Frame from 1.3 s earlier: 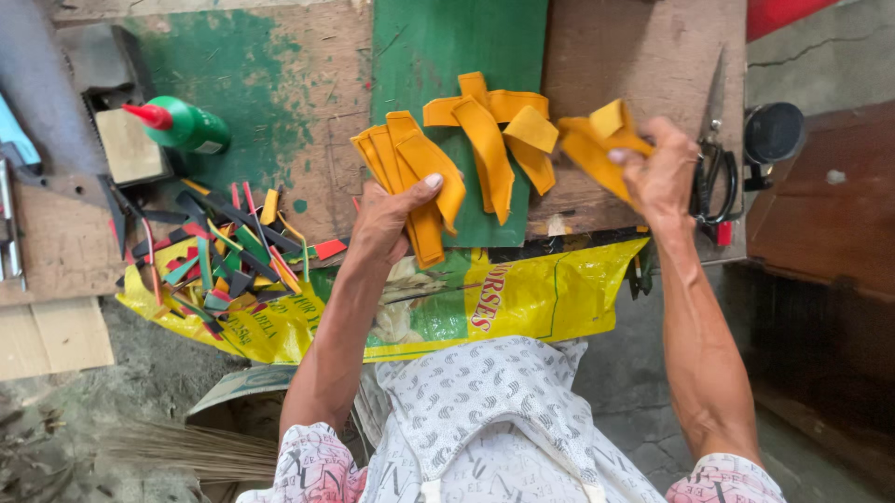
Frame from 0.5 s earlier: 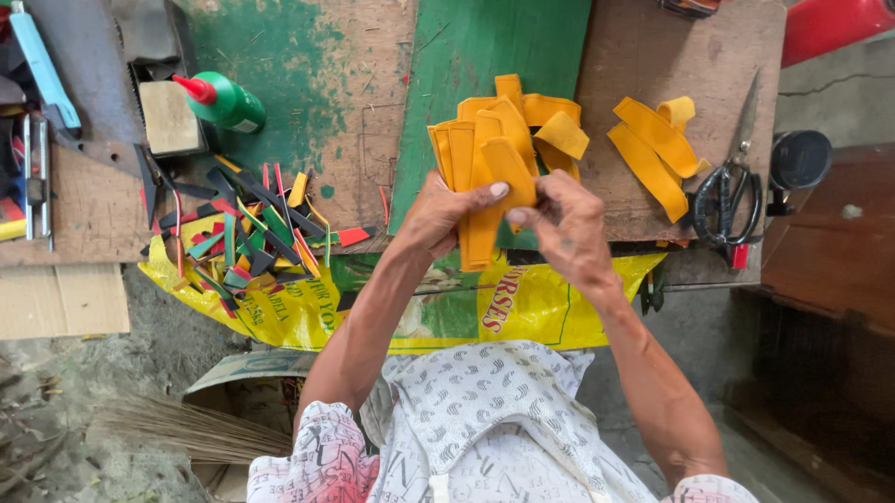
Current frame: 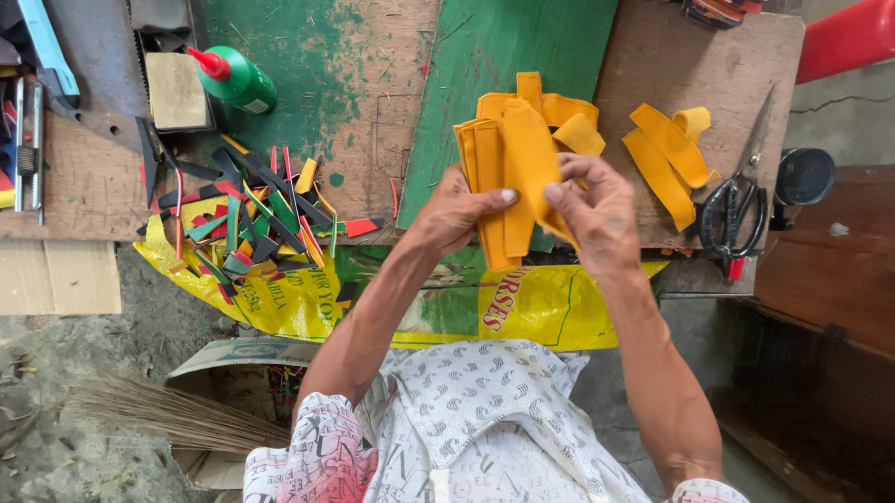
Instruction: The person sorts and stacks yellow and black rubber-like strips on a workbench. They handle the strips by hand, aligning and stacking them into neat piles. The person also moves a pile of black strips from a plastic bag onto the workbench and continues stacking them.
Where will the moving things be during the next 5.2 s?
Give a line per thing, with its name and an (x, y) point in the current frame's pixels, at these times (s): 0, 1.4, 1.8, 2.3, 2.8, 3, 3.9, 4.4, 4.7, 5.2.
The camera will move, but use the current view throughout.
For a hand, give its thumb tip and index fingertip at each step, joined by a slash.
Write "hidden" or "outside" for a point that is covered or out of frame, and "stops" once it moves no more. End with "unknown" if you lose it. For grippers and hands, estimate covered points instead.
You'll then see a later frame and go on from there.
narrow yellow strip: (488, 196) (431, 183) (438, 181) (471, 168) (493, 170) (503, 164) (501, 153) (499, 150) (493, 151) (523, 183)
curved yellow strip: (537, 168) (567, 95) stops
wide yellow strip: hidden (569, 142) (581, 147) (687, 134) (754, 108) (754, 108) (754, 108) hidden hidden hidden
wide yellow strip: hidden hidden hidden (475, 162) (506, 156) (519, 153) (588, 107) (650, 117) (704, 135) (687, 138)
left hand: (512, 192)/(521, 163) (452, 147)/(448, 134) (451, 144)/(457, 133) (483, 176)/(491, 116) (498, 159)/(494, 128) (451, 145)/(471, 124) (452, 163)/(455, 114) (465, 160)/(454, 118) (456, 160)/(452, 123) (491, 167)/(492, 144)
right hand: (553, 184)/(560, 168) (566, 171)/(557, 151) (584, 168)/(576, 148) (698, 178)/(718, 159) (555, 181)/(554, 159) (579, 164)/(570, 146) (648, 140)/(653, 131) (698, 165)/(718, 149) (743, 180)/(763, 171) (565, 187)/(563, 163)

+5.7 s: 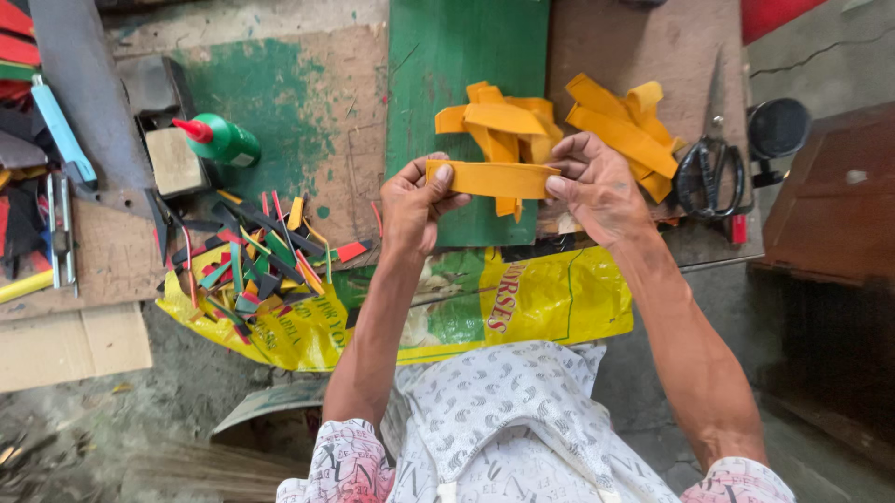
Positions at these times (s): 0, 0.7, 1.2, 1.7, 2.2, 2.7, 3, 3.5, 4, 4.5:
narrow yellow strip: (492, 179) (503, 117) (521, 107) (535, 120) (633, 43) (639, 34) (596, 53) (403, 143) stops
curved yellow strip: (503, 119) (503, 119) (503, 119) (503, 119) (503, 119) (503, 119) (503, 119) (506, 140) (478, 129) (480, 140)
left hand: (444, 168)/(444, 159) (446, 96)/(446, 88) (473, 127)/(468, 92) (481, 135)/(481, 109) (541, 38)/(555, 14) (550, 33)/(558, 18) (509, 35)/(515, 15) (408, 108)/(407, 77) (506, 142)/(506, 135) (484, 142)/(480, 131)
right hand: (555, 182)/(562, 149) (565, 143)/(573, 114) (574, 139)/(570, 97) (563, 144)/(564, 114) (656, 89)/(666, 49) (659, 80)/(669, 57) (633, 117)/(635, 94) (549, 129)/(550, 118) (525, 165)/(529, 160) (535, 149)/(530, 126)

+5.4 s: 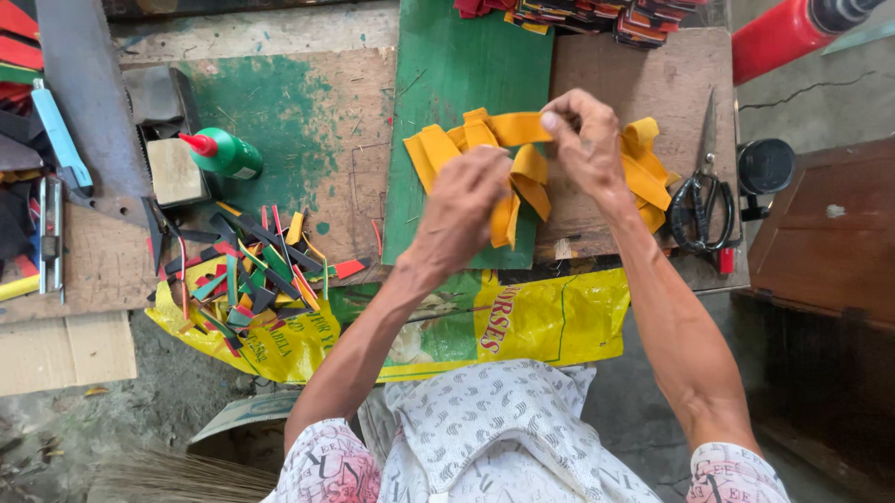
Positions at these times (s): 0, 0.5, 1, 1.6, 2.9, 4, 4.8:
bunch of yellow strips: (640, 170) (640, 170) (640, 170) (640, 170) (676, 165) (680, 167) (614, 158)
long yellow strip: (506, 129) (513, 141) (516, 153) (628, 130) hidden hidden hidden
left hand: (497, 196)/(506, 163) (527, 161)/(509, 155) (474, 133)/(482, 126) (582, 101)/(592, 82) (598, 180)/(615, 174) (625, 159)/(638, 149) (550, 152)/(598, 119)
right hand: (548, 118)/(547, 115) (567, 150)/(578, 137) (578, 159)/(577, 147) (676, 152)/(676, 134) (664, 222)/(672, 206) (695, 178)/(702, 166) (661, 173)/(677, 165)

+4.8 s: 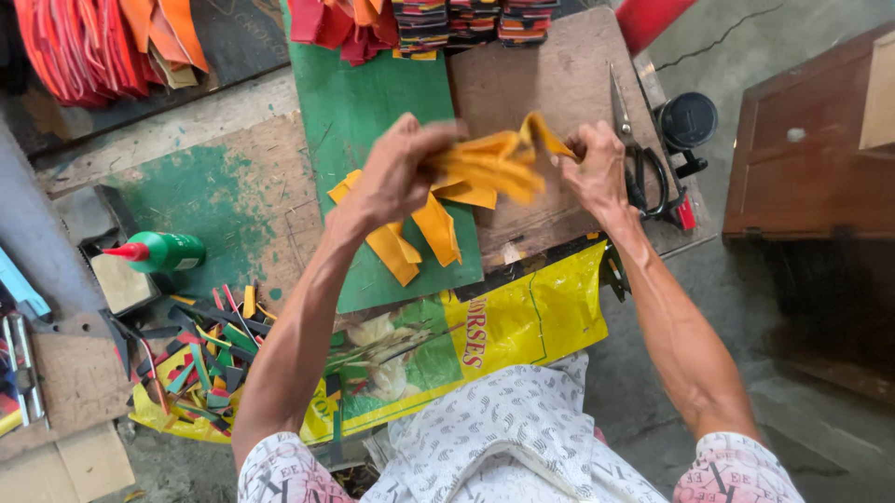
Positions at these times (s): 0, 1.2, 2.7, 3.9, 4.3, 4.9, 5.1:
bunch of yellow strips: (489, 162) (335, 196) outside outside (119, 10) (108, 136) (108, 136)
folded yellow strip: (470, 194) (470, 194) (470, 194) (470, 194) (470, 194) (465, 192) (467, 273)
left hand: (431, 173)/(461, 132) (411, 244)/(405, 216) outside outside unknown
right hand: (557, 155)/(570, 144) (412, 150)/(401, 141) (474, 178)/(481, 137) (476, 171)/(477, 140) (480, 164)/(479, 146) (452, 220)/(452, 209) (454, 291)/(454, 283)

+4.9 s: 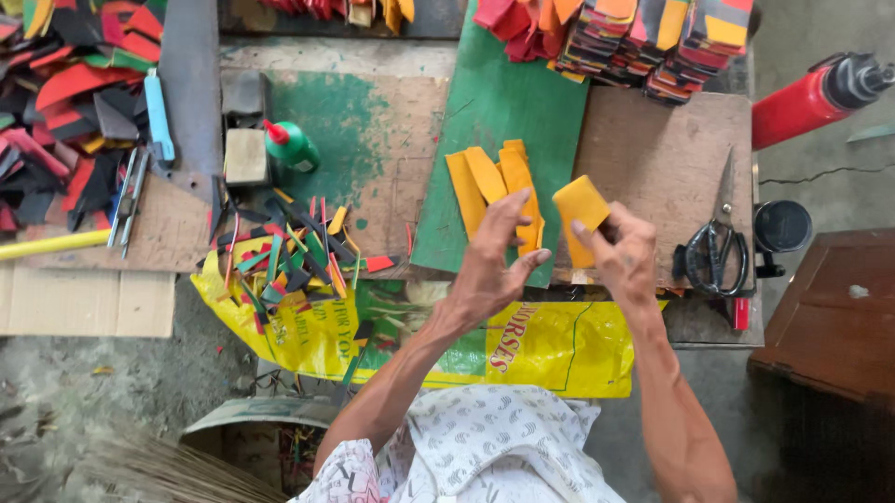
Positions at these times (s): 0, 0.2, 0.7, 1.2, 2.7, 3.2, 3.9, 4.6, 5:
curved yellow strip: (485, 176) (485, 176) (485, 176) (485, 176) (508, 172) (441, 201) (453, 202) hidden hidden
folded yellow strip: (580, 214) (553, 287) (499, 275) (468, 273) (512, 232) (448, 253) (467, 270) (477, 260) (484, 253)
stack of yellow strips: (520, 190) (520, 190) (520, 190) (525, 191) (533, 175) (518, 176) (515, 211) (513, 226) (552, 217)
left hand: (535, 250)/(524, 201) (524, 281)/(546, 254) (482, 261)/(479, 244) (474, 290)/(460, 249) (519, 192)/(499, 195) (450, 230)/(443, 223) (464, 245)/(457, 233) (499, 271)/(504, 250) (484, 263)/(487, 227)
right hand: (573, 228)/(575, 219) (550, 289)/(550, 283) (512, 298)/(511, 295) (519, 223)/(541, 184) (530, 200)/(545, 190) (510, 190)/(520, 163) (515, 211)/(505, 204) (519, 239)/(521, 215) (546, 233)/(551, 209)

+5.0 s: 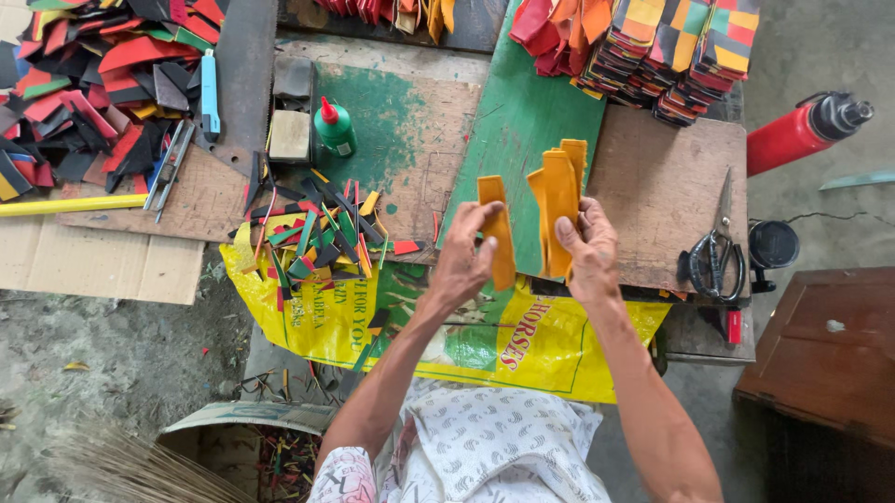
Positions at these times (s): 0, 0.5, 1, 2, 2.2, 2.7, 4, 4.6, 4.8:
stack of yellow strips: (559, 207) (527, 222) (558, 203) (561, 198) (564, 199) (561, 197) (555, 201) stops
bunch of orange strips: (406, 11) (406, 11) (406, 11) outside outside outside outside outside outside
left hand: (495, 241)/(500, 207) (511, 236)/(515, 209) (508, 160)/(498, 131) outside outside outside (440, 53)/(417, 14) (422, 6)/outside (414, 3)/(415, 6)
right hand: (554, 219)/(558, 200) (529, 236)/(531, 215) (547, 223)/(555, 204) (550, 209)/(559, 199) (554, 209)/(563, 199) (551, 208)/(559, 200) (545, 212)/(555, 201) stops

